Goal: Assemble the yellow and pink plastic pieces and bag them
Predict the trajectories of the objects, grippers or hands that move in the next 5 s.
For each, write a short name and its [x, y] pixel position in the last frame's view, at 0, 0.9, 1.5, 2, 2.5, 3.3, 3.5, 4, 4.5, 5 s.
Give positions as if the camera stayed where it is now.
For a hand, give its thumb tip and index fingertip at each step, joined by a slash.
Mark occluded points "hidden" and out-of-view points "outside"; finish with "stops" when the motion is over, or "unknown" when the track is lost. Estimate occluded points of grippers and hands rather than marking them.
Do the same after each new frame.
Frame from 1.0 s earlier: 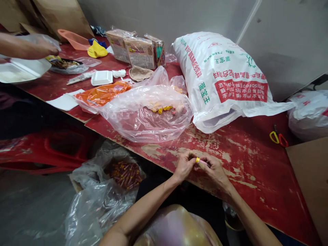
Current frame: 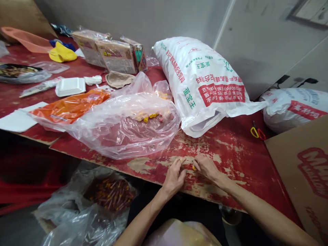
yellow and pink plastic piece: hidden hidden [145, 124] [179, 157] [186, 163] [200, 172] [198, 170] [135, 185] hidden hidden
clear plastic tube: hidden hidden hidden [202, 152] [197, 163] [166, 172] [161, 174] [140, 180] hidden hidden
left hand: [185, 168]/[189, 159] [141, 134]/[143, 134] [146, 125]/[147, 127] [179, 157]/[174, 156] [186, 164]/[182, 163] [181, 171]/[186, 160] [183, 172]/[188, 160] [139, 185]/[141, 179] [140, 133]/[141, 134] [147, 120]/[146, 118]
right hand: [194, 163]/[195, 167] [205, 116]/[205, 111] [203, 118]/[200, 115] [206, 147]/[207, 144] [195, 164]/[200, 159] [200, 173]/[200, 175] [200, 170]/[200, 173] [197, 136]/[195, 136] [192, 124]/[195, 121] [198, 140]/[197, 136]

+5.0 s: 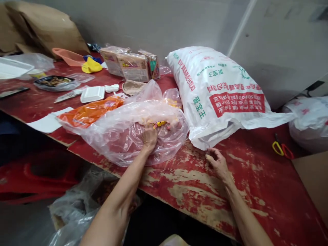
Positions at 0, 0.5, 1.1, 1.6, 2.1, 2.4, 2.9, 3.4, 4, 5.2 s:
yellow and pink plastic piece: [155, 126] [187, 178] [195, 191] [207, 195] [196, 192] [133, 204] hidden hidden hidden hidden
clear plastic tube: [208, 152] [209, 175] [203, 195] [201, 193] [198, 192] [140, 198] hidden hidden hidden hidden
yellow and pink plastic piece: hidden hidden hidden hidden hidden hidden hidden hidden [191, 186] [200, 198]
clear plastic tube: hidden hidden hidden hidden hidden hidden hidden [207, 152] [205, 177] [208, 200]
left hand: [155, 129]/[154, 126] [187, 181]/[185, 175] [192, 195]/[197, 188] [190, 197]/[197, 181] [193, 198]/[199, 188] [136, 207]/[136, 199] [152, 141]/[155, 141] [161, 128]/[163, 128] [192, 185]/[188, 183] [200, 197]/[198, 197]
right hand: [207, 155]/[206, 150] [210, 177]/[208, 173] [196, 195]/[198, 189] [208, 197]/[212, 199] [200, 189]/[196, 191] [209, 147]/[207, 146] [204, 131]/[204, 130] [206, 155]/[207, 153] [203, 180]/[201, 173] [203, 202]/[200, 199]

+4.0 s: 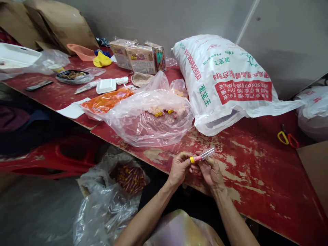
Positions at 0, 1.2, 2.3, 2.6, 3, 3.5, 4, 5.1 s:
yellow and pink plastic piece: [195, 159] [202, 170] [185, 165] [135, 174] hidden hidden hidden hidden
clear plastic tube: [207, 154] [209, 171] [189, 166] [142, 172] hidden hidden hidden hidden
yellow and pink plastic piece: hidden hidden hidden hidden hidden hidden [180, 148] [196, 169]
clear plastic tube: hidden hidden hidden hidden hidden hidden [206, 151] [202, 171]
left hand: [195, 158]/[192, 158] [202, 169]/[201, 170] [184, 167]/[187, 164] [136, 176]/[135, 173] [149, 133]/[152, 133] [156, 115]/[155, 115] [180, 150]/[178, 147] [194, 168]/[194, 166]
right hand: [205, 156]/[204, 151] [204, 172]/[202, 172] [192, 166]/[187, 166] [213, 126]/[213, 124] [208, 124]/[212, 122] [209, 125]/[212, 125] [203, 151]/[201, 147] [201, 174]/[197, 170]

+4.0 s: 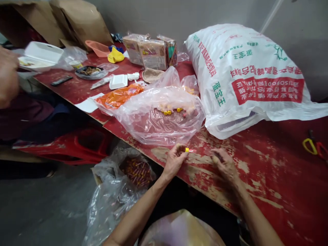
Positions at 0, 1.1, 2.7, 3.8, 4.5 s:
yellow and pink plastic piece: [189, 150] [205, 175] hidden hidden hidden
clear plastic tube: [217, 155] [212, 178] hidden hidden hidden
left hand: [189, 152]/[187, 149] [203, 174]/[203, 171] [205, 172]/[209, 167] [163, 115]/[165, 113] [175, 140]/[173, 137]
right hand: [214, 155]/[211, 150] [210, 181]/[206, 175] unknown

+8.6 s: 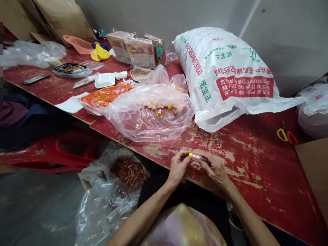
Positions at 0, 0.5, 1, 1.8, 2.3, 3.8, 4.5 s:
yellow and pink plastic piece: [193, 156] [204, 166] [212, 166] [127, 173] hidden hidden hidden
clear plastic tube: [199, 159] [209, 168] [180, 170] [132, 172] hidden hidden hidden
yellow and pink plastic piece: [159, 112] [159, 112] [159, 112] [159, 112] [159, 112] [189, 153] [206, 168]
clear plastic tube: hidden hidden hidden hidden hidden [200, 153] [211, 170]
left hand: [192, 157]/[192, 154] [198, 170]/[203, 164] [181, 146]/[186, 148] [130, 171]/[127, 169] [157, 117]/[158, 115] [189, 154]/[186, 152] [198, 170]/[206, 169]
right hand: [202, 162]/[198, 156] [207, 168]/[208, 169] [214, 167]/[216, 170] [196, 142]/[193, 141] [209, 118]/[208, 114] [204, 151]/[207, 145] [207, 170]/[209, 172]

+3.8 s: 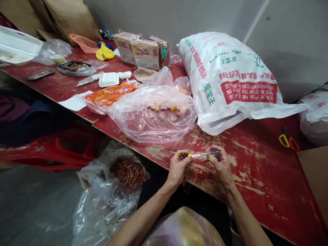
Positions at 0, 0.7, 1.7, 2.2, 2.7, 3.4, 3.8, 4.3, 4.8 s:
yellow and pink plastic piece: [193, 156] [209, 171] [149, 170] hidden hidden hidden hidden hidden hidden
clear plastic tube: [204, 156] [214, 174] [155, 169] hidden hidden hidden hidden hidden hidden
yellow and pink plastic piece: [173, 109] [173, 109] [173, 109] [173, 109] [179, 123] [194, 155] [196, 162] [203, 168] hidden
clear plastic tube: hidden hidden hidden hidden hidden [199, 157] [203, 166] [209, 169] hidden
left hand: [192, 157]/[189, 154] [201, 173]/[209, 172] [149, 169]/[149, 168] [164, 123]/[165, 124] [172, 109]/[171, 109] [192, 154]/[192, 152] [194, 164]/[198, 160] [196, 168]/[202, 165] [198, 165]/[204, 157]
right hand: [208, 154]/[211, 148] [210, 174]/[211, 176] [216, 131]/[215, 129] unknown

